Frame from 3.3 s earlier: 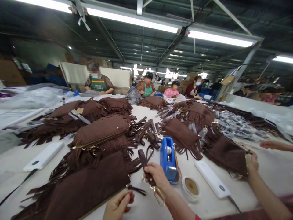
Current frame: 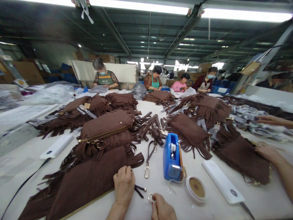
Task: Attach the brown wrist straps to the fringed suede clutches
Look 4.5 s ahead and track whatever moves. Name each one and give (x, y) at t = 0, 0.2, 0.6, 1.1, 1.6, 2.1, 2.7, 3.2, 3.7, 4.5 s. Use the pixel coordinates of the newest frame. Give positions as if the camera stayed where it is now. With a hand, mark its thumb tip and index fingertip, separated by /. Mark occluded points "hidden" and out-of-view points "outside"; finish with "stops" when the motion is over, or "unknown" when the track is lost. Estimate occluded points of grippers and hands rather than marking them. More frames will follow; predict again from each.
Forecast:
brown fringed suede clutch: (89, 180) (87, 184) (85, 184) (84, 187) (81, 187) (96, 174) (103, 173) (99, 176) (97, 176) (101, 176)
brown wrist strap with gold clasp: (153, 202) (145, 191) (157, 200) (155, 199) (156, 200) (146, 190) (132, 186) stops
left hand: (129, 172)/(131, 170) (127, 178)/(130, 179) (124, 188)/(126, 189) (123, 187)/(123, 192) (125, 187)/(124, 191) outside/(50, 215) outside (69, 206)/(67, 204) (81, 202)/(84, 208) (79, 208)/(83, 213)
right hand: (155, 200)/(151, 198) (146, 192)/(142, 189) (133, 184)/(129, 185) (131, 185)/(127, 186) (136, 191)/(131, 192) (136, 157)/(135, 158) outside/(76, 217) (76, 211)/(72, 217) (86, 203)/(81, 205) (92, 199)/(90, 208)

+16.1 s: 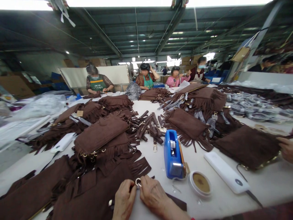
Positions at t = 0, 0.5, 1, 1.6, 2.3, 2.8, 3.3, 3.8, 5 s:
brown fringed suede clutch: (94, 197) (97, 204) (110, 190) (115, 187) (116, 188) (113, 192) stops
brown wrist strap with gold clasp: (173, 200) (177, 206) (166, 193) stops
right hand: (144, 186)/(141, 187) (145, 193)/(141, 185) (142, 187)/(135, 178) (123, 205)/(117, 198) (126, 205)/(119, 196) outside outside outside outside

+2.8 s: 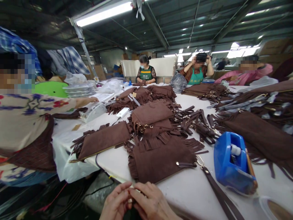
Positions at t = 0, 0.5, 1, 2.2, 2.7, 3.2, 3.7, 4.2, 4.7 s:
left hand: (131, 190)/(130, 185) (138, 188)/(138, 184) (145, 186)/(145, 180) (144, 189)/(145, 181) (145, 192)/(148, 183) (145, 194)/(150, 185) (146, 188)/(149, 183) (149, 185)/(147, 179) (148, 186)/(148, 181)
right hand: (141, 199)/(133, 189) (140, 186)/(139, 189) (146, 182)/(143, 182) (151, 183)/(146, 186) (153, 184)/(149, 191) (155, 187)/(152, 194) (154, 189)/(153, 193) (153, 187)/(152, 192) (150, 185)/(149, 187)

